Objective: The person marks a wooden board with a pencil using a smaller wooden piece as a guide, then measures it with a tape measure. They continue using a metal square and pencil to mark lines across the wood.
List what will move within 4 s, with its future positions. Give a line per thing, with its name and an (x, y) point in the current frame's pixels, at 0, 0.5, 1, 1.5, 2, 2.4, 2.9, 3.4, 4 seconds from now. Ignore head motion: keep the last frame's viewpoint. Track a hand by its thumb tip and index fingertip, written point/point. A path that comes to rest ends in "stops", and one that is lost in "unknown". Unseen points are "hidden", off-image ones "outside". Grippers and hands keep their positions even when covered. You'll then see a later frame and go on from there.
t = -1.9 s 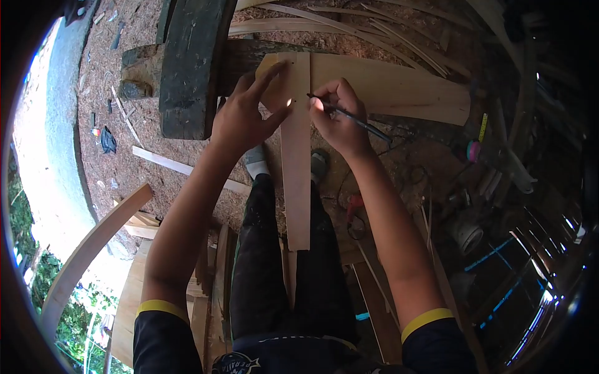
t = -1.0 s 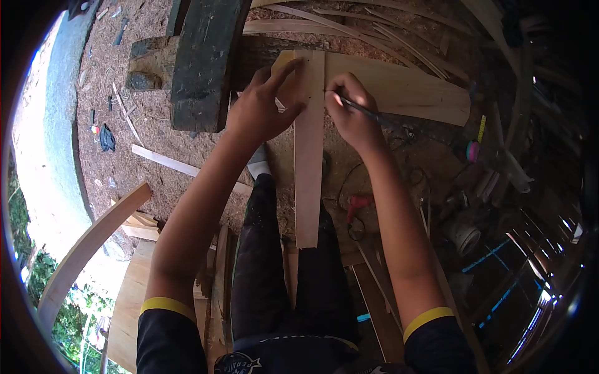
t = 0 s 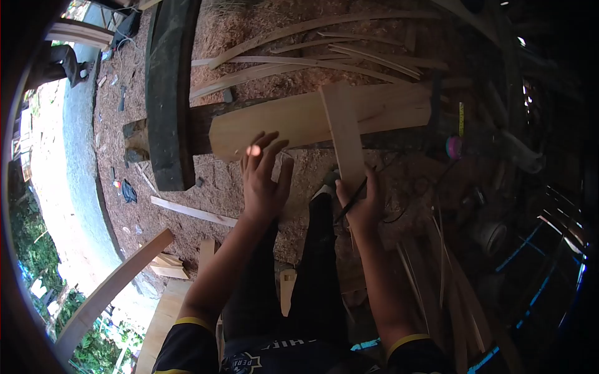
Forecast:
thin flat wooden guide strip: (351, 166) (432, 158) (438, 162) (417, 165) (424, 148) (425, 152) (426, 153) (420, 156) (423, 158)
dark pencil: (351, 201) (429, 189) (436, 193) (423, 191) (419, 184) (418, 189) (422, 188) (422, 192) (428, 183)
left hand: (286, 161)/(282, 142) (420, 115)/(418, 82) (408, 134)/(411, 92) (413, 113)/(413, 92) (407, 105)/(411, 91) (410, 107)/(411, 91) (413, 110)/(403, 93) (413, 111)/(409, 85) (409, 112)/(414, 95)
right hand: (339, 182)/(364, 163) (422, 173)/(442, 157) (427, 177)/(446, 166) (410, 181)/(430, 165) (406, 173)/(425, 159) (406, 177)/(425, 165) (412, 173)/(427, 164) (416, 176)/(413, 171) (418, 171)/(424, 164)

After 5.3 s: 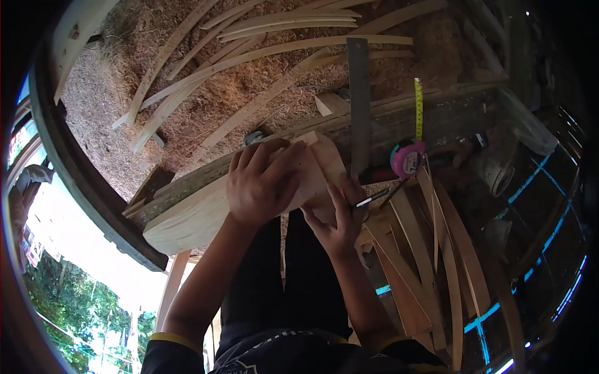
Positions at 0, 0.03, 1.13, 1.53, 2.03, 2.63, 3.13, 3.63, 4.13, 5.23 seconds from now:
thin flat wooden guide strip: (323, 204) (322, 200) (311, 179) (310, 179) (313, 181) (314, 195) (317, 194) (314, 187) (313, 184) (312, 182)
dark pencil: (369, 200) (369, 194) (360, 187) (360, 187) (362, 193) (365, 206) (361, 197) (357, 194) stops
left hand: (294, 174)/(298, 142) (295, 173)/(298, 142) (293, 173)/(298, 145) (294, 172)/(298, 145) (297, 167)/(301, 141) (303, 180)/(299, 156) (293, 168)/(298, 146) (295, 168)/(302, 145) stops
right hand: (305, 204)/(330, 181) (304, 203)/(329, 179) (298, 201)/(318, 170) (299, 200)/(317, 170) (298, 204)/(322, 175) (321, 213)/(323, 206) (301, 205)/(329, 179) (300, 202)/(325, 175) stops

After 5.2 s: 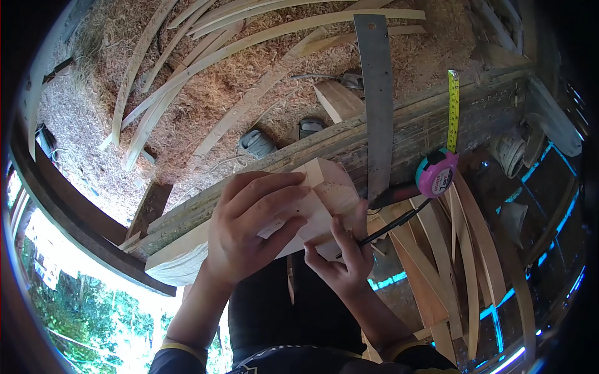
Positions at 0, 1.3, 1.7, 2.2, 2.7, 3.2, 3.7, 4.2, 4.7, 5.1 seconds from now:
thin flat wooden guide strip: (320, 229) (321, 229) (320, 232) (344, 255) (348, 261) (341, 255) (343, 257) (346, 262) stops
dark pencil: (382, 231) (378, 230) (375, 227) (396, 237) (383, 238) (386, 224) (384, 214) (381, 218) stops
left hand: (297, 219)/(303, 189) (298, 220)/(302, 188) (298, 218)/(302, 189) (296, 214)/(303, 191) (287, 206)/(292, 183) (292, 204)/(294, 179) (299, 212)/(307, 196) stops
right hand: (304, 244)/(331, 215) (307, 247)/(328, 219) (307, 244)/(329, 217) (337, 251)/(364, 227) (330, 263)/(357, 240) (329, 263)/(360, 247) (320, 256)/(353, 240) (324, 256)/(353, 238) (327, 256)/(356, 238) (329, 256)/(355, 237)

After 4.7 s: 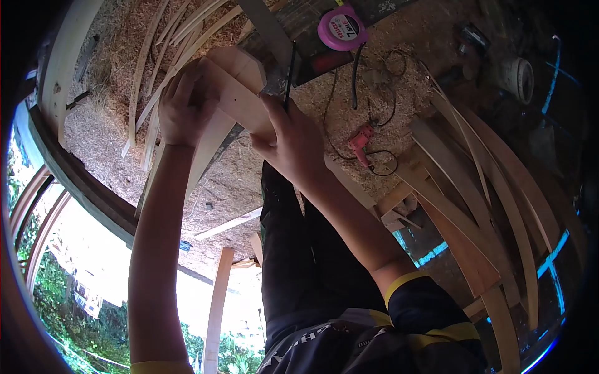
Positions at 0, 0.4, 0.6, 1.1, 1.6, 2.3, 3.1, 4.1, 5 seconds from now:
thin flat wooden guide strip: (283, 142) (284, 141) (283, 141) (276, 133) (279, 144) (264, 130) (236, 113) (225, 90) (228, 88)
dark pencil: (289, 79) (287, 77) (288, 78) (293, 74) (281, 29) (257, 18) (264, 28) (280, 69) (277, 68)
left hand: (211, 84)/(205, 61) (211, 85)/(204, 61) (212, 87)/(204, 60) (213, 89)/(204, 61) (215, 94)/(203, 61) (215, 98)/(203, 64) (220, 92)/(203, 62) (204, 83)/(199, 57) (209, 87)/(200, 58)
right hand: (259, 137)/(265, 96) (261, 137)/(265, 96) (261, 136)/(265, 96) (253, 134)/(262, 93) (239, 85)/(250, 51) (234, 82)/(241, 48) (240, 81)/(240, 42) (247, 94)/(242, 82) (243, 92)/(236, 78)

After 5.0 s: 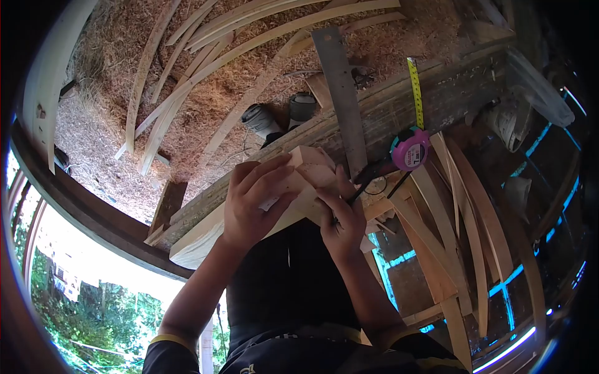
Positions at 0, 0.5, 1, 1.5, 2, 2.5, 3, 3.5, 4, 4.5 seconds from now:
thin flat wooden guide strip: (316, 208) (332, 215) (332, 220) (334, 225) (334, 223) (335, 224) (333, 225) (336, 224) (338, 226) (316, 221)
dark pencil: (358, 193) (377, 195) (361, 198) (360, 180) (361, 181) (364, 180) (359, 178) (361, 176) (364, 173) (351, 186)
left hand: (291, 196)/(288, 169) (291, 192)/(294, 167) (279, 189)/(272, 156) (279, 186)/(266, 151) (281, 185)/(267, 152) (283, 184)/(270, 151) (284, 184)/(270, 150) (283, 184)/(272, 151) (286, 186)/(284, 164) (290, 196)/(285, 170)
right hand: (320, 199)/(319, 191) (330, 209)/(347, 198) (317, 224)/(343, 201) (316, 226)/(344, 207) (315, 226)/(344, 205) (317, 226)/(343, 207) (314, 226)/(338, 208) (313, 226)/(337, 209) (322, 207)/(331, 196) (310, 194)/(309, 180)

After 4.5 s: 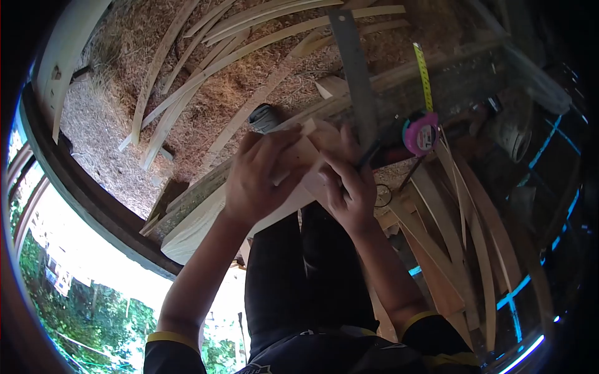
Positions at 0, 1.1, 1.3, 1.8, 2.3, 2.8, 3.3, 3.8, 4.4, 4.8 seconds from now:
thin flat wooden guide strip: (328, 196) (318, 180) (319, 181) (320, 178) (321, 181) (335, 197) (352, 219) (361, 232) (346, 231) (345, 236)
dark pencil: (366, 159) (374, 153) (375, 153) (374, 154) (372, 147) (380, 157) (379, 140) (378, 143) (385, 143) (359, 179)
left hand: (301, 168)/(298, 134) (301, 168)/(299, 138) (301, 171)/(297, 140) (300, 169)/(299, 140) (302, 168)/(299, 139) (299, 167)/(296, 138) (299, 173)/(300, 158) (311, 186)/(291, 162) (318, 192)/(282, 166) (317, 194)/(281, 167)
right hand: (322, 168)/(322, 150) (321, 167)/(315, 151) (323, 166)/(315, 150) (321, 168)/(315, 149) (321, 169)/(316, 149) (333, 182)/(341, 150) (331, 181)/(349, 143) (333, 181)/(349, 144) (339, 186)/(354, 141) (389, 206)/(369, 138)

